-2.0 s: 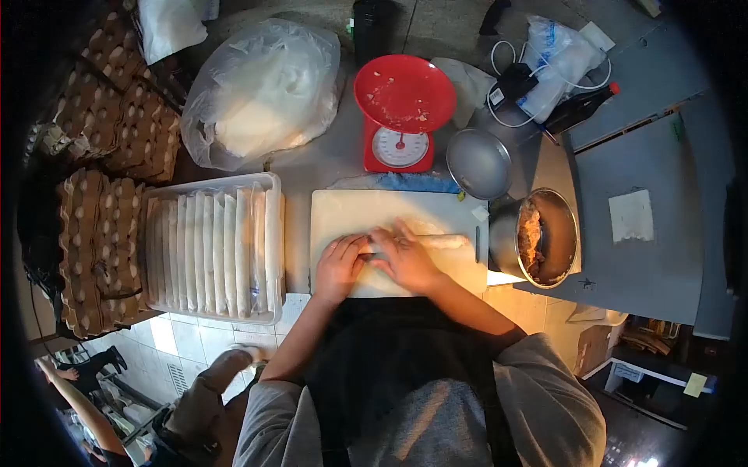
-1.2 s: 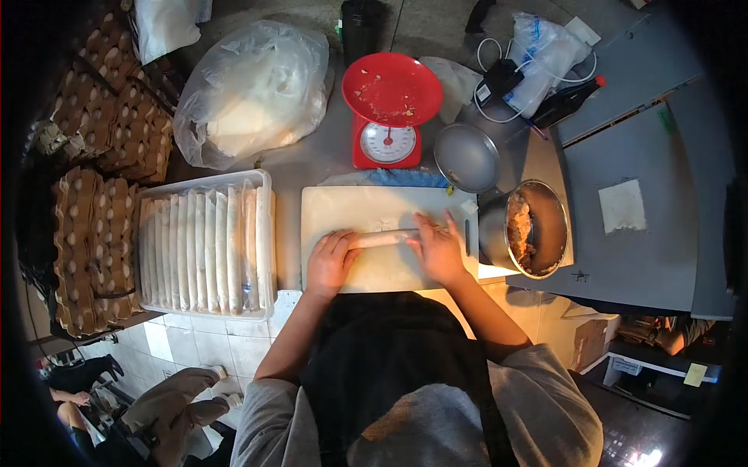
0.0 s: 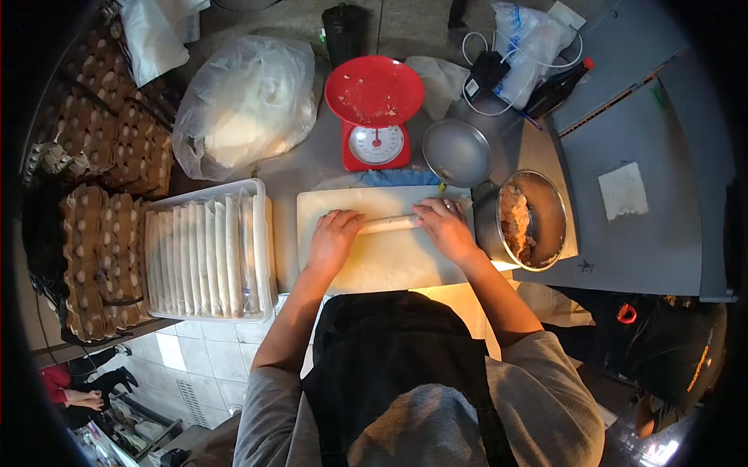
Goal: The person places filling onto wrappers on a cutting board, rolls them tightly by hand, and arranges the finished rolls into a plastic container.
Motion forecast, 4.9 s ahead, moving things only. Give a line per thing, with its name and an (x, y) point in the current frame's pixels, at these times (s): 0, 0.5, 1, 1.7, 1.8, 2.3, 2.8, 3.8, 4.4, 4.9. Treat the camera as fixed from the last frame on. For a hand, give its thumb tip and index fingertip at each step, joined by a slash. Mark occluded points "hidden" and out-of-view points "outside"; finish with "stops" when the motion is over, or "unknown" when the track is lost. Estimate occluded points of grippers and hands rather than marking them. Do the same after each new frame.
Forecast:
filled spring roll: (389, 224) (387, 226) (389, 225) (369, 192) (366, 200) (345, 235) (382, 260) (393, 269) (388, 276) (387, 272)
left hand: (359, 233)/(362, 221) (365, 240)/(369, 223) (361, 233)/(365, 224) (356, 197)/(357, 188) (361, 219)/(362, 211) (355, 223)/(347, 227) (412, 251)/(393, 251) (429, 270)/(404, 272) (427, 276)/(401, 278) (421, 264)/(399, 267)
right hand: (419, 228)/(414, 210) (413, 235)/(406, 219) (413, 231)/(409, 219) (381, 213)/(375, 193) (378, 214)/(371, 193) (363, 256)/(362, 236) (393, 313)/(382, 262) (434, 294)/(396, 261) (443, 315)/(405, 282) (388, 314)/(383, 273)

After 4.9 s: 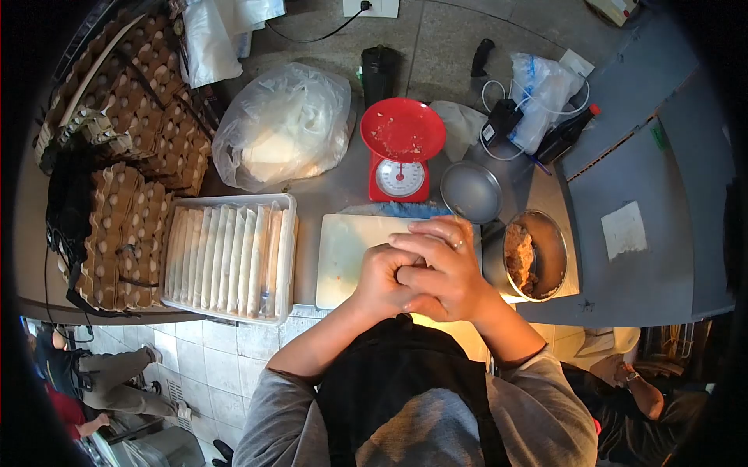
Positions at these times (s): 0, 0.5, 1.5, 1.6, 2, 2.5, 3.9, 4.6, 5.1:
filled spring roll: (404, 278) (374, 246) (406, 259) (406, 260) (402, 257) (403, 254) (405, 257) (400, 250) (399, 248)
left hand: (433, 276)/(414, 277) (322, 200)/(336, 200) (426, 263)/(412, 264) (426, 263)/(413, 263) (426, 263)/(412, 264) (424, 261)/(412, 260) (430, 266)/(410, 266) (418, 239)/(409, 250) (423, 238)/(403, 248)
right hand: (404, 308)/(402, 276) (399, 274)/(393, 245) (403, 289)/(408, 257) (402, 287)/(408, 258) (405, 286)/(403, 257) (411, 282)/(404, 254) (426, 271)/(405, 252) (397, 283)/(398, 249) (405, 280)/(405, 244)

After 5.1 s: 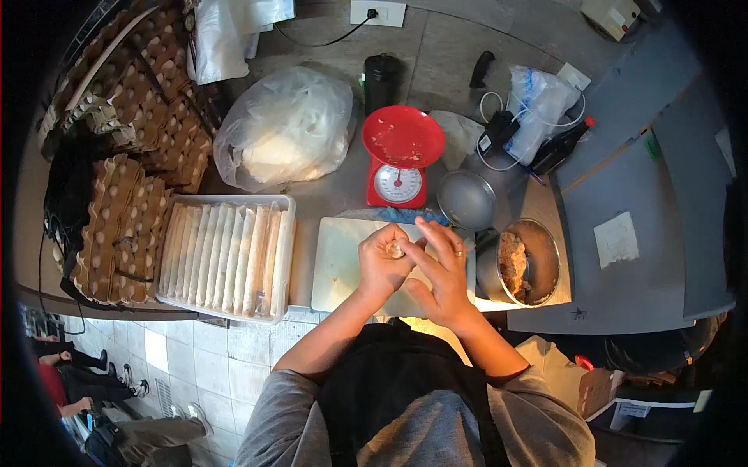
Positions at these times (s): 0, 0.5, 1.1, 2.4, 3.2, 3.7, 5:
filled spring roll: (397, 250) (399, 250) (394, 262) (393, 279) (273, 255) (273, 269) (271, 267)
left hand: (421, 241)/(401, 250) (418, 244)/(402, 252) (373, 220)/(368, 210) (278, 262)/(280, 248) (260, 224)/(263, 210) (265, 216)/(269, 206) (275, 245)/(273, 208)
right hand: (404, 280)/(404, 245) (404, 272)/(399, 247) (409, 293)/(406, 265) (406, 292)/(399, 276) (252, 251)/(267, 234) (264, 289)/(276, 254) (268, 291)/(282, 252)

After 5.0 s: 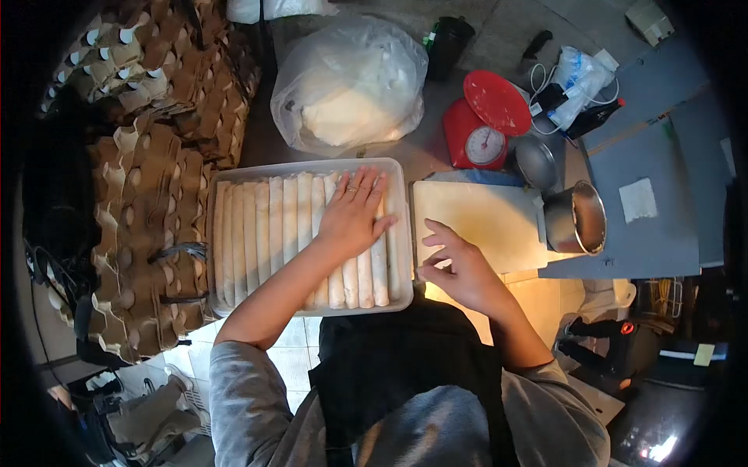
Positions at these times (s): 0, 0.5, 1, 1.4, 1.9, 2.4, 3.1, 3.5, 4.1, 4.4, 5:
thin round pastry wrapper: hidden hidden hidden (350, 115) (355, 106) (354, 107) (561, 194) (552, 251) (479, 233) (485, 231) (480, 227)
left hand: (390, 217)/(384, 174) (387, 169)/(379, 133) (316, 115)/(300, 121) (316, 106)/(300, 111) (322, 111)/(308, 105) (328, 113)/(319, 113) (451, 130)/(425, 87) (526, 245)/(524, 221) (441, 230)/(438, 207) (446, 255)/(451, 229) (434, 243)/(445, 224)
right hand: (422, 272)/(427, 225) (496, 240)/(489, 213) (508, 242)/(504, 223) (487, 245)/(483, 222) (425, 141)/(422, 125) (370, 59)/(367, 56) (589, 154)/(583, 160) (582, 214)/(579, 220) (516, 223)/(520, 211) (521, 222)/(520, 214) (511, 215)/(516, 198)

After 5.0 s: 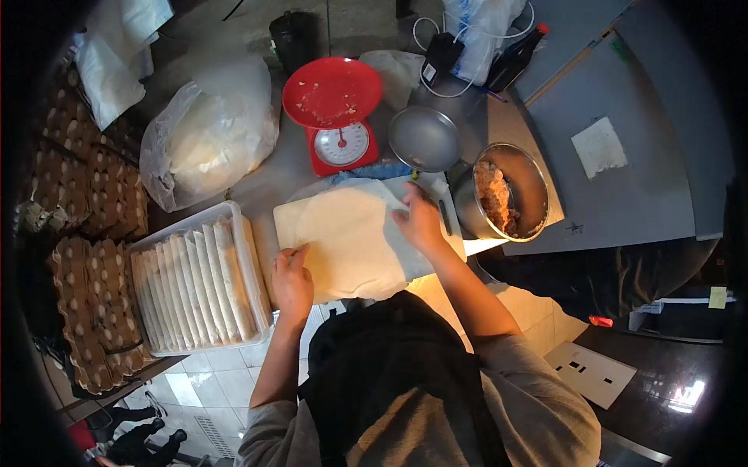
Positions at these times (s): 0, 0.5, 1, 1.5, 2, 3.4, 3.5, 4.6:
portion of minced filling: hidden hidden (489, 204) (493, 208) (506, 157) (332, 93) stops
left hand: (298, 270)/(304, 247) (298, 271)/(300, 246) (487, 213)/(463, 188) (487, 206)/(463, 185) (427, 214)/(402, 192) (308, 244)/(288, 230) (308, 244)/(288, 230) (311, 244)/(295, 229)
right hand: (397, 213)/(400, 190) (411, 205)/(404, 197) (497, 194)/(494, 195) (493, 226)/(477, 213) (521, 162)/(497, 140) (342, 69)/(336, 61) (339, 68)/(334, 60) (424, 102)/(424, 89)

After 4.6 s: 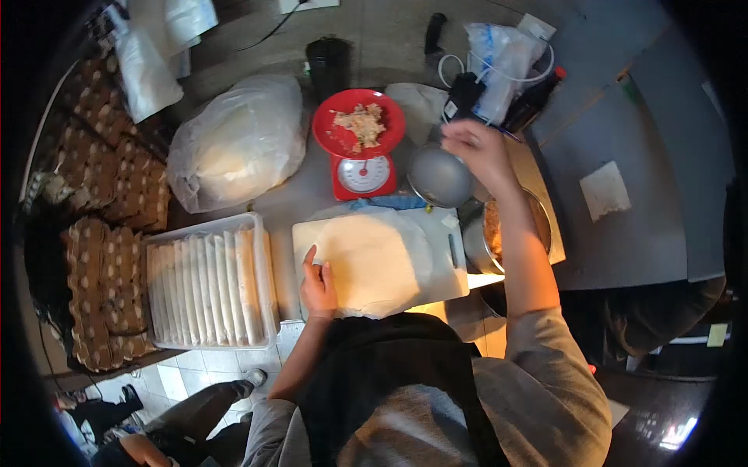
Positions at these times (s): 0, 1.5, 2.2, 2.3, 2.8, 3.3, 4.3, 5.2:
portion of minced filling: (361, 124) (359, 261) (359, 275) (361, 275) (353, 279) (356, 267) (375, 274) (382, 269)
left hand: (326, 263)/(312, 247) (330, 269)/(314, 250) (306, 298)/(283, 290) (311, 300)/(289, 291) (123, 416)/(122, 405) (268, 332)/(262, 317) (382, 280)/(383, 267) (373, 281)/(379, 262)
right hand: (443, 144)/(445, 131) (376, 263)/(364, 246) (376, 278)/(360, 260) (376, 278)/(363, 263) (367, 265)/(358, 258) (377, 275)/(368, 259) (391, 271)/(385, 268) (397, 273)/(387, 252)

